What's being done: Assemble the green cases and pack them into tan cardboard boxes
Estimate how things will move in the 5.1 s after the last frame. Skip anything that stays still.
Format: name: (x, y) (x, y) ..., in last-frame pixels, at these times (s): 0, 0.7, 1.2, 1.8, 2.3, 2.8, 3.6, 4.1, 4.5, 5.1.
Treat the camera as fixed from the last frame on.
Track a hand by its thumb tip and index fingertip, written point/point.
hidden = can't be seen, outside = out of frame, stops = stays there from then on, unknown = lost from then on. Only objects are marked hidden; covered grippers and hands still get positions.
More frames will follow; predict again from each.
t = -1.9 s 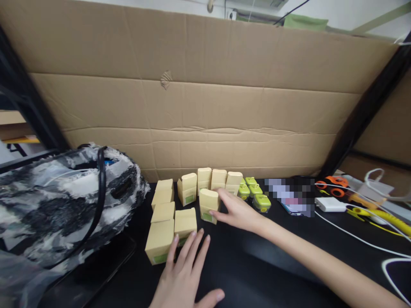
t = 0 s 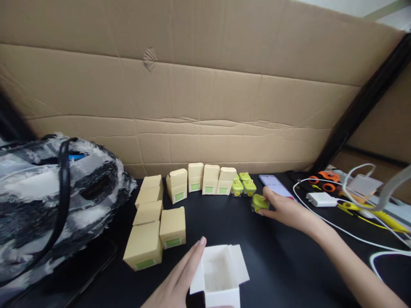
tan cardboard box: (218, 275) (220, 284) (219, 279) (223, 276) (219, 275) (220, 276) (195, 223) stops
tan cardboard box: (177, 186) (177, 186) (177, 186) (177, 186) (177, 186) (177, 186) (177, 186) (179, 185) (216, 266) (211, 270)
green case with clear base: (259, 204) (220, 267) (217, 272) hidden hidden hidden hidden hidden hidden hidden
right hand: (261, 209)/(263, 205) (225, 288)/(214, 262) (257, 267)/(264, 277) (235, 307)/(224, 263) (229, 266)/(216, 256) outside/(215, 263) (193, 219)/(189, 190) (185, 178)/(185, 173) (242, 285)/(239, 289) (236, 286)/(241, 279)

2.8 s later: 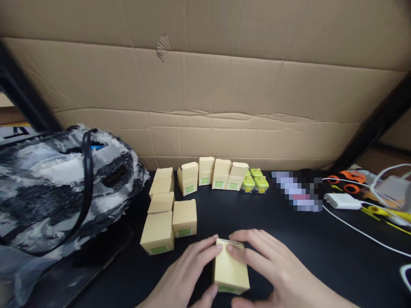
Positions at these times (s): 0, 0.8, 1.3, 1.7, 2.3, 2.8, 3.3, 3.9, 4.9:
tan cardboard box: (231, 267) (206, 214) stops
tan cardboard box: (188, 178) (188, 178) (191, 177) (229, 258) (224, 261) (223, 266) (223, 261) (223, 267) (226, 270)
green case with clear base: (261, 184) (261, 184) (261, 184) (261, 184) (261, 184) (261, 184) (261, 183) (244, 237) (225, 263)
right hand: (233, 301)/(226, 254) (205, 211)/(201, 183) (196, 171)/(197, 165) (257, 279)/(253, 283) (250, 279)/(254, 273) outside/(239, 278) (260, 189)/(261, 181) (248, 255)/(251, 217) (256, 299)/(253, 277)

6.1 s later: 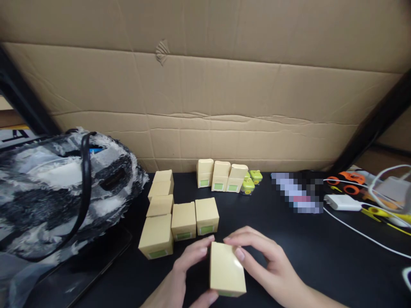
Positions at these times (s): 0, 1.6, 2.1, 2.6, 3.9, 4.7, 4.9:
tan cardboard box: (227, 269) (181, 197) stops
tan cardboard box: (237, 178) (237, 178) (236, 178) (247, 231) (230, 276) (230, 277) (226, 282)
green case with clear base: (248, 186) (248, 186) (248, 186) (248, 186) (248, 186) (250, 211) (236, 265)
right hand: (236, 250)/(225, 245) (181, 198)/(179, 190) (235, 171)/(235, 161) (255, 229)/(248, 217) (244, 236)/(243, 220) (253, 223)/(251, 201) (249, 287)/(245, 254)

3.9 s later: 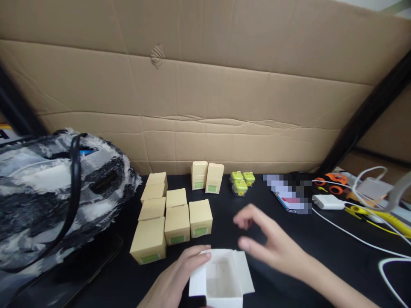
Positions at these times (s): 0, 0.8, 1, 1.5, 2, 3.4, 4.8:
tan cardboard box: (223, 277) (223, 278) (219, 283) (222, 281) (223, 280) (221, 278) (224, 226)
green case with clear base: (240, 187) (242, 212) (228, 264) (224, 275) (220, 275) hidden hidden
left hand: outside/(209, 257) outside/(192, 258) outside/(194, 259) outside/(198, 262) outside/(199, 279) outside/(205, 258) (189, 283)/(184, 248)
right hand: (237, 237)/(236, 221) (245, 223)/(243, 203) (240, 287)/(236, 253) (234, 304)/(213, 269) (249, 303)/(257, 292) (231, 279)/(213, 256) (228, 243)/(217, 211)

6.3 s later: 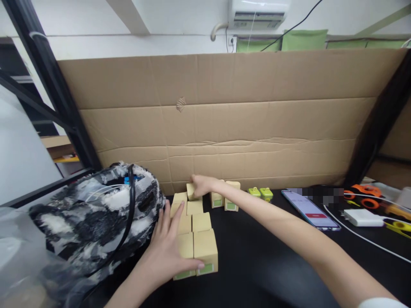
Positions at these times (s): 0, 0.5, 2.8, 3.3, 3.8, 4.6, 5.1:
tan cardboard box: (193, 191) (193, 196) (202, 194) stops
tan cardboard box: (232, 195) (232, 195) (232, 195) (232, 194) (250, 249) (253, 276) (256, 277)
left hand: (196, 262)/(182, 205) (197, 261)/(174, 202) (192, 256)/(193, 221) (221, 292)/(252, 292) unknown
right hand: (187, 190)/(187, 184) (174, 209)/(172, 201) unknown

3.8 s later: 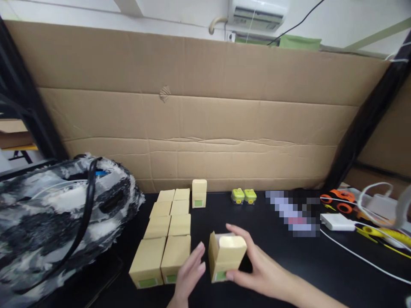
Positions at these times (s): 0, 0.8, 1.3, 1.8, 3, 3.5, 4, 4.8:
tan cardboard box: (226, 257) (225, 289) (230, 287) hidden (233, 297) (232, 292) (232, 287) (229, 284)
green case with clear base: (238, 196) (238, 196) (238, 196) (235, 201) (228, 275) (228, 281) (226, 277) hidden
right hand: (231, 277)/(225, 226) outside/(242, 274) (241, 223)/(236, 213) (230, 201)/(229, 193) (231, 303)/(220, 275) (234, 307)/(223, 283) (264, 291)/(267, 298) outside/(237, 277)

